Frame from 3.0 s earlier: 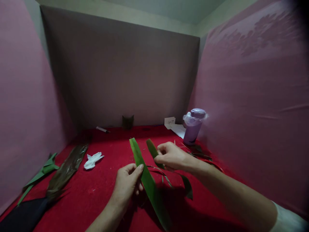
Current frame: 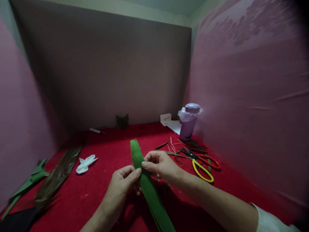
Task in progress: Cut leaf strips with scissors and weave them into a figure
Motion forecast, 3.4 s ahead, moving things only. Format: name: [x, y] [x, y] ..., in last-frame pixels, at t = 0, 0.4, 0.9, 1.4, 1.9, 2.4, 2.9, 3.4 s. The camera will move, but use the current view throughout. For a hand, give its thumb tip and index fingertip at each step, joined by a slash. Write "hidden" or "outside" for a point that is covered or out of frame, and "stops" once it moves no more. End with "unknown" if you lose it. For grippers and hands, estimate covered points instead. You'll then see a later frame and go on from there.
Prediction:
green leaf strip: [148, 186] [148, 184] [152, 184] [154, 195] [153, 193] [153, 195] [153, 187] [145, 189]
left hand: [142, 169]/[142, 180] [148, 175]/[146, 179] [155, 185]/[153, 193] [152, 178]/[153, 189] [156, 189]/[155, 195] [157, 186]/[163, 188] [157, 181]/[156, 183] [151, 179]/[147, 184]
right hand: [141, 164]/[146, 165] [142, 162]/[144, 161] [148, 155]/[149, 156] [151, 149]/[154, 152] [154, 146]/[157, 150] [155, 146]/[158, 149] [155, 145]/[158, 148] [153, 155]/[153, 157]

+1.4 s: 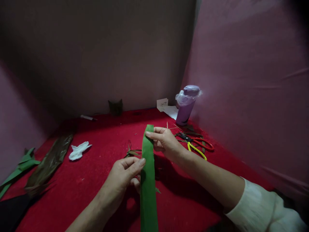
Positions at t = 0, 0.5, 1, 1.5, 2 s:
green leaf strip: [148, 177] [148, 176] [148, 177] [148, 170] [140, 173]
left hand: [147, 162]/[147, 172] [151, 172]/[150, 177] [152, 169]/[157, 171] [152, 165]/[151, 166] [145, 162]/[141, 167]
right hand: [146, 133]/[149, 137] [149, 131]/[152, 134] [149, 131]/[153, 134] [150, 129]/[153, 133] [147, 139]/[147, 141]

